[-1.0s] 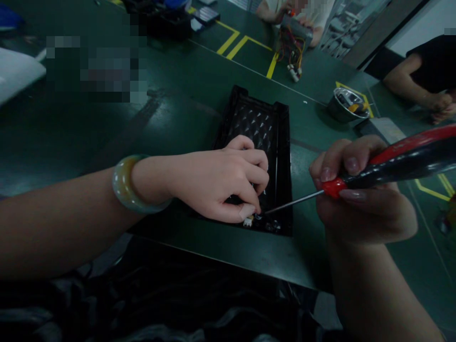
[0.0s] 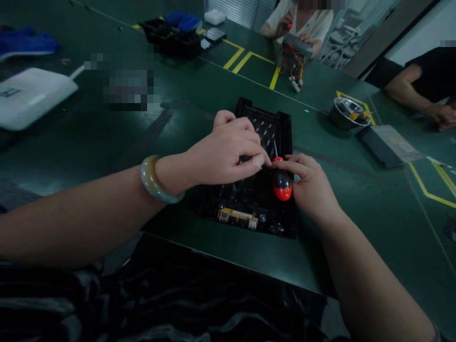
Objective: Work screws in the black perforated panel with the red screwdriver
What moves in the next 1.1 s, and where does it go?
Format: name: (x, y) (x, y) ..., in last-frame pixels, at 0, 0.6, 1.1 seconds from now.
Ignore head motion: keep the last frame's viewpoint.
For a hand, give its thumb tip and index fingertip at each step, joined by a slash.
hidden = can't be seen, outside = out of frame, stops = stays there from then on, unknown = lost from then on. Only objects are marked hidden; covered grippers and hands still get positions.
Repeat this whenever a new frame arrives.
red and black screwdriver: (281, 178) (271, 175) (271, 175)
left hand: (263, 159)/(267, 167) (242, 142)/(236, 107) (240, 127)/(231, 109)
right hand: (281, 173)/(268, 166) (290, 171)/(280, 151) (284, 166)/(289, 153)

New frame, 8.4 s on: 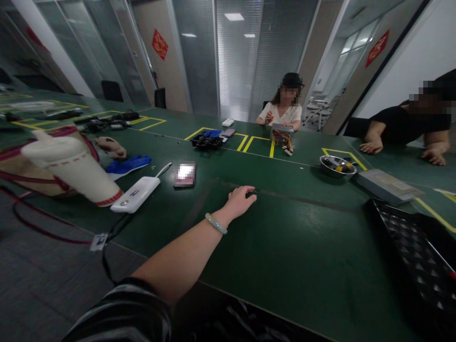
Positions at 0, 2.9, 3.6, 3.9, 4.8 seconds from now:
red and black screwdriver: (449, 269) hidden (278, 218) (282, 219) (282, 219)
black perforated panel: (419, 261) hidden (266, 217) (264, 217) (268, 216)

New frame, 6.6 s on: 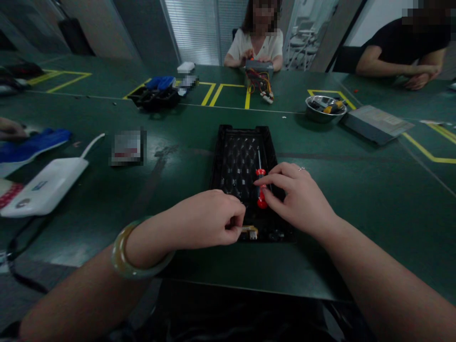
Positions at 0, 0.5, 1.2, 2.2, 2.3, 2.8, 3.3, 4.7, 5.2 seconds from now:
small yellow circuit board: (244, 231) (235, 230) (237, 230) (236, 230) (236, 230) stops
left hand: (235, 229)/(233, 233) (243, 190)/(240, 196) (230, 168)/(238, 159) (228, 170)/(234, 156) (228, 170)/(234, 156) (229, 171)/(234, 157) (220, 170)/(235, 157) stops
right hand: (264, 189)/(256, 185) (243, 233)/(240, 230) (243, 226)/(239, 229) (244, 227)/(239, 230) (243, 227)/(239, 230) (245, 228)/(243, 230) (244, 228)/(242, 233) (243, 225)/(241, 228) (245, 226)/(241, 232)

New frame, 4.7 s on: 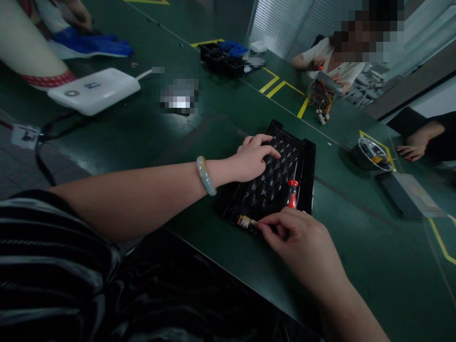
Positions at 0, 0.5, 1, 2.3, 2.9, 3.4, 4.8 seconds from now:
small yellow circuit board: (252, 225) (253, 224) (252, 225) (251, 225) (259, 228) (257, 226) (266, 233)
left hand: (259, 162)/(277, 158) (259, 163)/(277, 158) (258, 162)/(277, 158) (260, 163)/(277, 158) (261, 163)/(277, 158) (262, 164)/(275, 158) (276, 167)/(281, 162)
right hand: (263, 224)/(260, 225) (268, 226)/(260, 229) (264, 225)/(260, 227) (264, 224)/(260, 227) (293, 211)/(284, 212) (264, 233)/(254, 220) (284, 204)/(294, 183)

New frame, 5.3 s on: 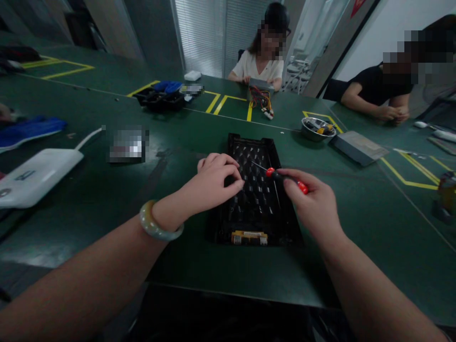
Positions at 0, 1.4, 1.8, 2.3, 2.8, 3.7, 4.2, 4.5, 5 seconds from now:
red and black screwdriver: (280, 178) (354, 190) (295, 192) (300, 187) (307, 187) (324, 193) (327, 209) (319, 218) (312, 207)
left hand: (242, 183)/(237, 185) (233, 210)/(229, 208) (231, 208)/(230, 208) (230, 207)/(232, 205) (242, 213)/(235, 205) (235, 230)/(231, 229) (235, 224)/(231, 226) stops
right hand: (285, 180)/(279, 172) (343, 171)/(339, 186) (281, 186)/(286, 190) (293, 174)/(293, 185) (299, 174)/(296, 184) (319, 176)/(313, 190) (316, 195)/(310, 202) (296, 210)/(297, 211) (287, 218)/(303, 189)

